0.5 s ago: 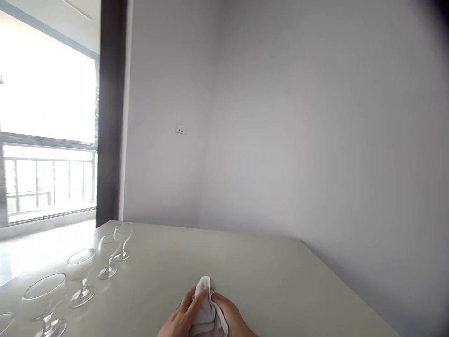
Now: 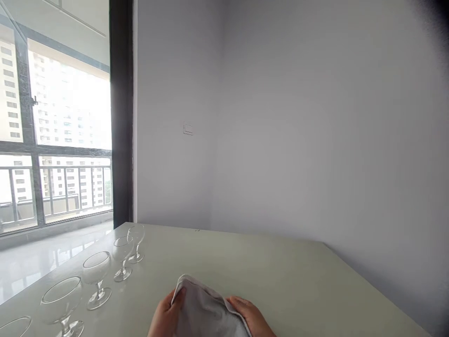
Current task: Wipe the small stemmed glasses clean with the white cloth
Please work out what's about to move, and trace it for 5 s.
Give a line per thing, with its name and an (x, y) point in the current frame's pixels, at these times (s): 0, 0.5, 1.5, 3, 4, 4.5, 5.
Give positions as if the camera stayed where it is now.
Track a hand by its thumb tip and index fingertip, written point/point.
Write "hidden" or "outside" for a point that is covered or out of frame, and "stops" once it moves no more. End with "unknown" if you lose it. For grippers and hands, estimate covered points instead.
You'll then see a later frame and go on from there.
white cloth: (208, 314) (210, 322) (211, 310) (212, 316) (223, 312) (220, 303) (227, 302)
small clear stemmed glass: (136, 242) (136, 242) (136, 242) (136, 242) (136, 242) (155, 241) (173, 241)
left hand: (187, 289)/(193, 294) (176, 305)/(184, 295) (179, 276)/(169, 293) (194, 301)/(188, 305) (157, 262)/(154, 262) unknown
right hand: (230, 293)/(226, 309) (239, 306)/(233, 299) (245, 284)/(251, 292) (227, 329)/(220, 317) (233, 295)/(234, 309) (231, 296)/(229, 307) (236, 292)/(234, 298)

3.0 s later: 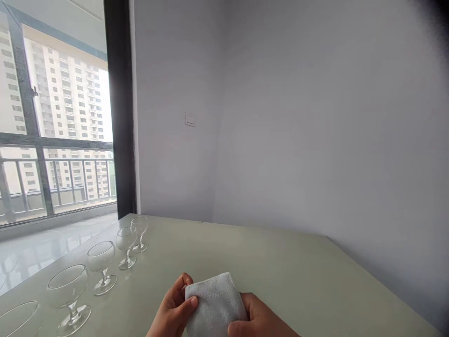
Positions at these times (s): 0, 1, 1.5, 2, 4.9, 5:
white cloth: (214, 306) (225, 301) (222, 293) (229, 292) (235, 304) (242, 290)
small clear stemmed glass: (140, 234) (140, 234) (158, 233) (175, 232) (222, 306) (227, 288)
left hand: (196, 292)/(190, 295) (159, 252)/(156, 252) unknown
right hand: (229, 320)/(222, 307) (234, 285)/(235, 298) (233, 287)/(231, 297) (238, 283)/(236, 288) (235, 334)/(232, 322) (235, 306)/(232, 298)

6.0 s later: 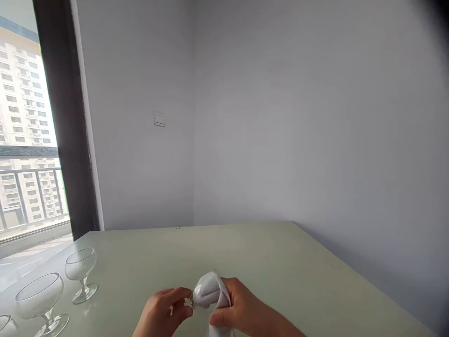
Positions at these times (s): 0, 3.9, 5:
white cloth: (216, 299) (200, 323) hidden
small clear stemmed glass: (201, 294) (182, 295) (162, 287)
left hand: (194, 306)/(192, 306) (194, 302)/(192, 285) (179, 282)/(176, 272)
right hand: (211, 326)/(204, 307) (198, 308)/(192, 325) unknown

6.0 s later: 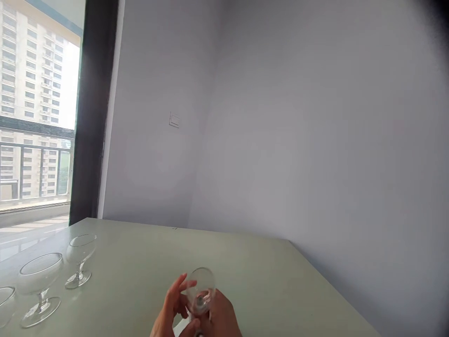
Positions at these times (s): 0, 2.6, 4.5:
white cloth: hidden (197, 296) (203, 307)
small clear stemmed glass: (201, 295) (253, 250) (253, 250)
small clear stemmed glass: (81, 259) (163, 276) (194, 298)
left hand: (193, 310)/(184, 278) (164, 285)/(166, 279) (184, 314)/(185, 305)
right hand: (196, 306)/(196, 310) (202, 290)/(199, 299) (193, 320)/(192, 315)

